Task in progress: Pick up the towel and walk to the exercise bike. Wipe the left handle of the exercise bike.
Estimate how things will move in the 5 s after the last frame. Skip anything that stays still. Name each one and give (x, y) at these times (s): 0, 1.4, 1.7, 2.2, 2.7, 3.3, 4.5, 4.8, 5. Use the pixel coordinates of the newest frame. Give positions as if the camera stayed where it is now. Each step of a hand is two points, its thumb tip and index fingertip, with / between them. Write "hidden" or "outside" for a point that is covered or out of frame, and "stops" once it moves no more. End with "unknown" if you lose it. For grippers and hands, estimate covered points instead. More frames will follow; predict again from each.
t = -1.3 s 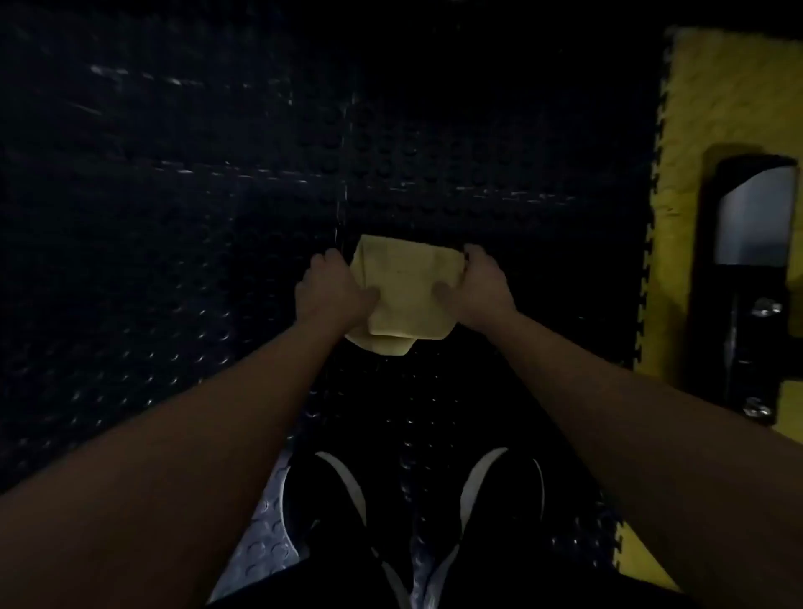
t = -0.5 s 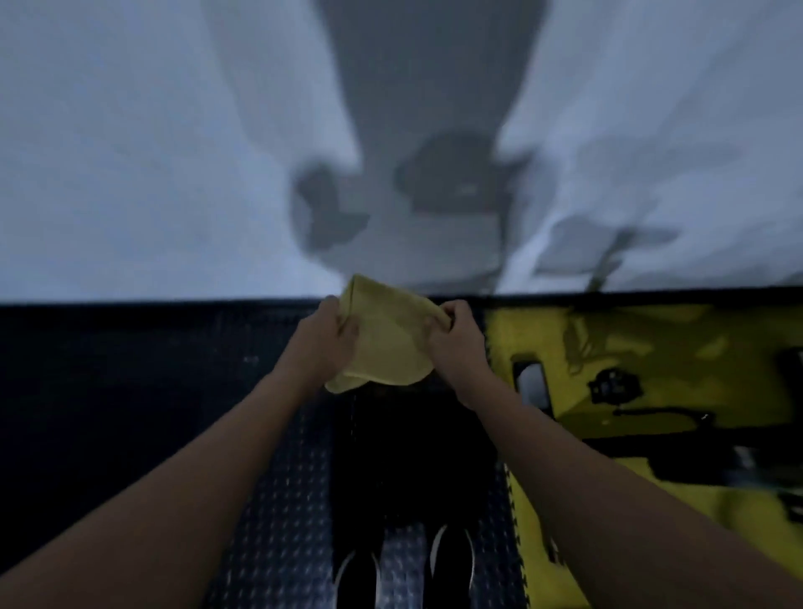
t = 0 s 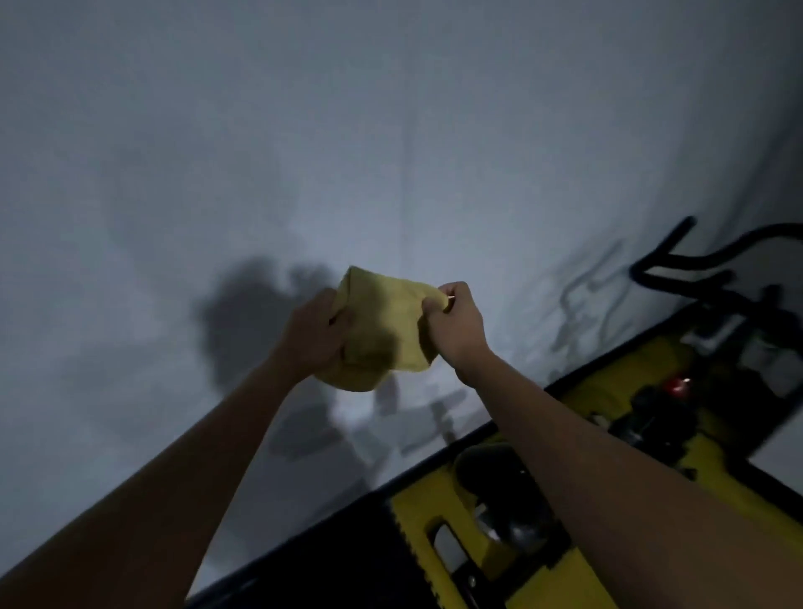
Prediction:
yellow towel: (381, 326) outside outside (801, 276) (745, 278) (726, 283) (720, 279) (697, 285) (683, 288)
left hand: (353, 309)/(338, 318) outside outside (768, 258)/(773, 261) (717, 261)/(716, 263) (699, 272)/(697, 274) (746, 268)/(704, 285) (695, 269)/(672, 282) (676, 277)/(653, 274)
right hand: (437, 300)/(437, 297) outside outside outside (774, 260)/(780, 253) (746, 260)/(749, 254) (736, 247)/(722, 247) stops

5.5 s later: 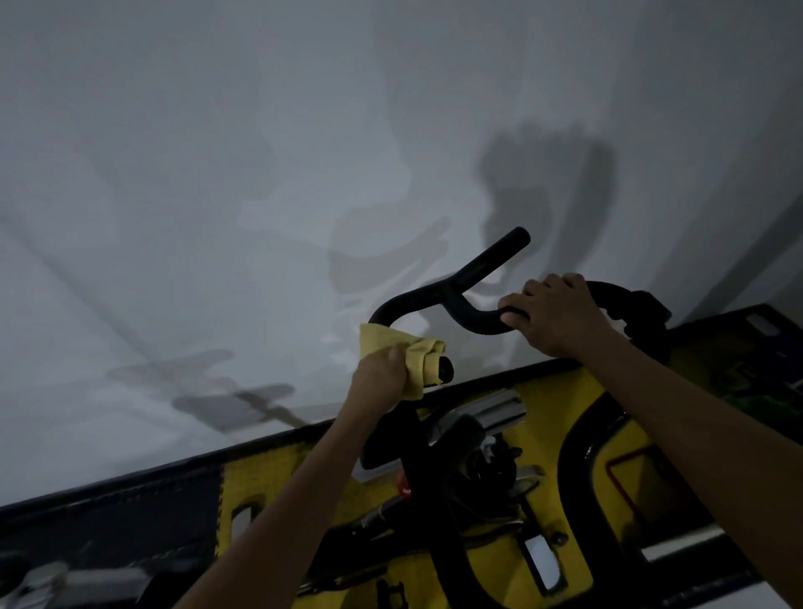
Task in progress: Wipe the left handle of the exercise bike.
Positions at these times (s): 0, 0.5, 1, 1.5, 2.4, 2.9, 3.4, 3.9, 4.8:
yellow towel: (404, 354) (413, 318) (406, 324) (399, 345) (407, 320) (398, 346) (421, 312) (416, 315) (405, 326)
left hand: (392, 349)/(401, 360) (406, 305)/(387, 308) (395, 314)/(384, 328) (391, 338)/(388, 355) (393, 321)/(378, 320) (394, 343)/(387, 351) (417, 293)/(411, 294) (412, 307)/(393, 302) (402, 317)/(389, 304)
right hand: (506, 310)/(505, 303) (487, 313)/(498, 311) (483, 311)/(497, 306) (481, 316)/(495, 311) (482, 322)/(497, 310) stops

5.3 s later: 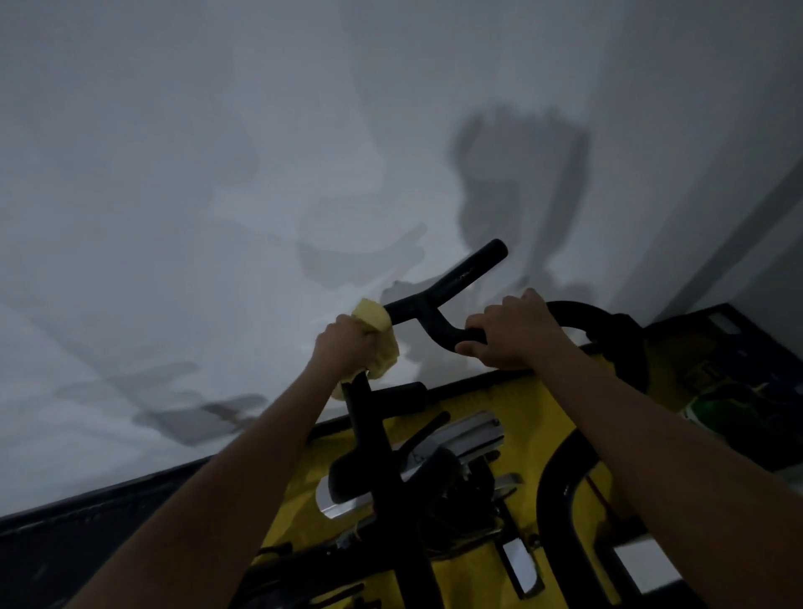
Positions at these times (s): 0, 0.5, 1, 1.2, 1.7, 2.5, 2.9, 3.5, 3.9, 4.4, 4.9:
yellow towel: (378, 339) (373, 374) (394, 331) (400, 331) (382, 333) (457, 294) (492, 273) (476, 281) (449, 300) (476, 284) (450, 291)
left hand: (371, 333)/(354, 335) (372, 363)/(374, 370) (397, 302)/(394, 320) (397, 317)/(392, 312) (381, 316)/(361, 328) (472, 263)/(465, 281) (516, 223)/(499, 262) (482, 255)/(464, 287) (445, 286)/(426, 290) (488, 279)/(470, 268) (454, 267)/(436, 298)
right hand: (456, 344)/(476, 333) (457, 344)/(476, 330) (457, 341)/(475, 324) (456, 341)/(475, 326) (456, 346)/(477, 329) (477, 335)/(489, 318) (476, 331)/(487, 316) stops

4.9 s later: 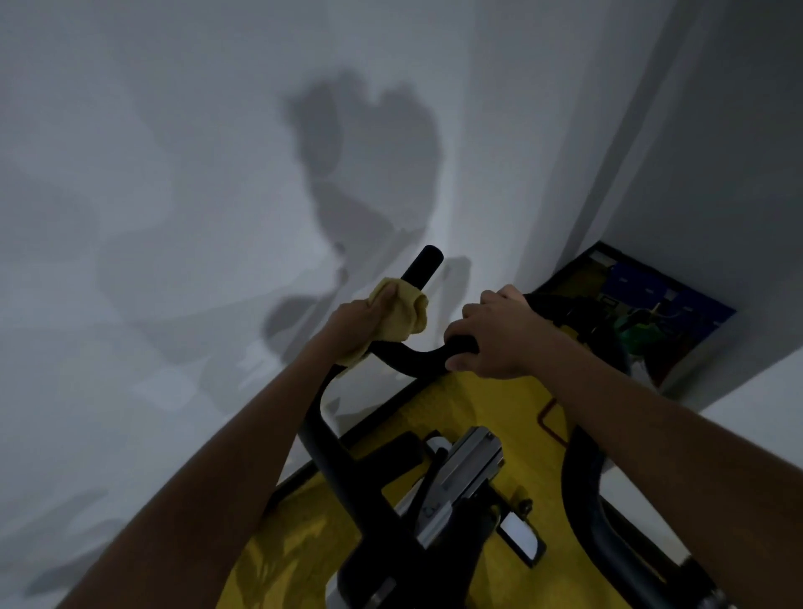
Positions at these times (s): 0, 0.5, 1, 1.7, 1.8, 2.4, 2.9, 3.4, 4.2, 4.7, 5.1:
yellow towel: (397, 313) (325, 391) (362, 347) (424, 280) (410, 296) (332, 376) (352, 366) (415, 294) (362, 342) (324, 403) (318, 409)
left hand: (396, 288)/(383, 322) (327, 361)/(317, 398) (374, 307)/(362, 338) (415, 250)/(407, 269) (399, 290)/(387, 260) (317, 399)/(309, 363) (344, 323)/(339, 348) (418, 232)/(420, 277) (350, 327)/(342, 330) (320, 360)/(311, 401) (307, 372)/(297, 400)

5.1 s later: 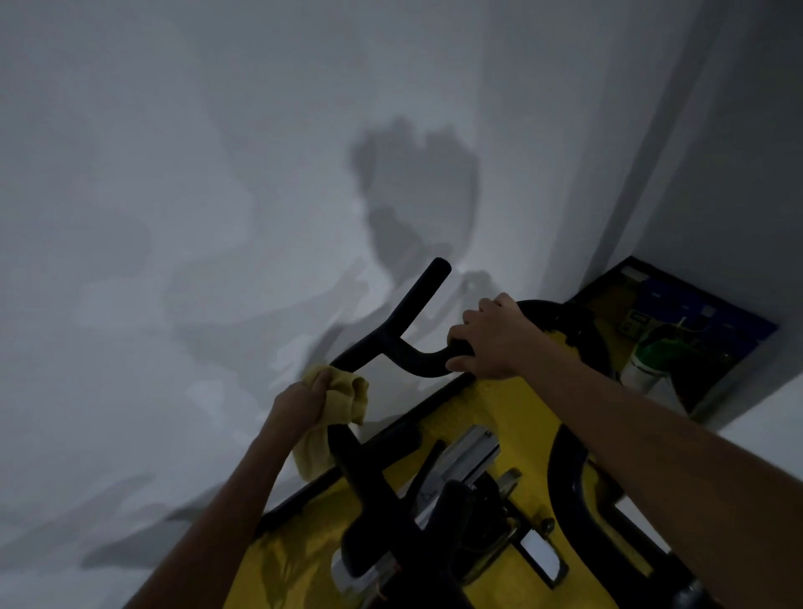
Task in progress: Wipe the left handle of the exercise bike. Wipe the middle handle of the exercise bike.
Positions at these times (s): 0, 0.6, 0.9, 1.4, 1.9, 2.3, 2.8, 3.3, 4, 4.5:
yellow towel: (334, 404) (381, 352) (444, 323) (478, 308) (521, 347) (502, 333) (465, 353) (523, 349) (476, 347) (494, 351)
left hand: (324, 370)/(316, 397) (396, 315)/(393, 341) (450, 285)/(445, 321) (477, 243)/(494, 260) (569, 276)/(537, 319) (551, 286)/(543, 321) (480, 353)/(444, 355) (560, 281)/(530, 322) (491, 301)/(493, 324) (521, 280)/(511, 323)
right hand: (443, 359)/(451, 335) (484, 338)/(501, 292) (518, 341)/(560, 285) (539, 393)/(623, 339) (573, 395)/(619, 377) (576, 391)/(610, 373) (578, 393)/(611, 374) (584, 397)/(619, 380) (578, 394)/(614, 373) (583, 398)/(621, 377)

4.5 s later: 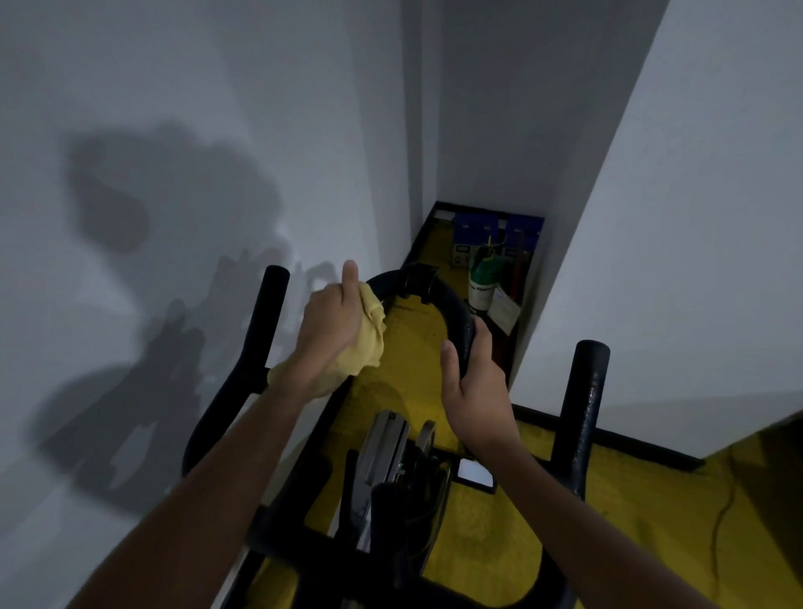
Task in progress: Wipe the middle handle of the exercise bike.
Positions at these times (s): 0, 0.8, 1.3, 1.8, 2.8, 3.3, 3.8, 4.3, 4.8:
yellow towel: (359, 339) (340, 358) (350, 335) (377, 309) (353, 343) (393, 289) (337, 357) (317, 316) (394, 278)
left hand: (352, 262)/(363, 306) (324, 322)/(325, 349) (358, 286)/(364, 301) (372, 247)/(368, 282) (352, 286)/(356, 326) (396, 226)/(390, 277) (306, 326)/(311, 334) (291, 252)/(323, 270) (334, 180)/(379, 203)
right hand: (447, 344)/(467, 311) (441, 345)/(461, 311) (445, 342)/(462, 311) (440, 341)/(459, 310) (440, 342)/(458, 310) (442, 342)/(463, 310) (443, 342)/(465, 310) (441, 340)/(460, 308) (382, 247)/(393, 252)

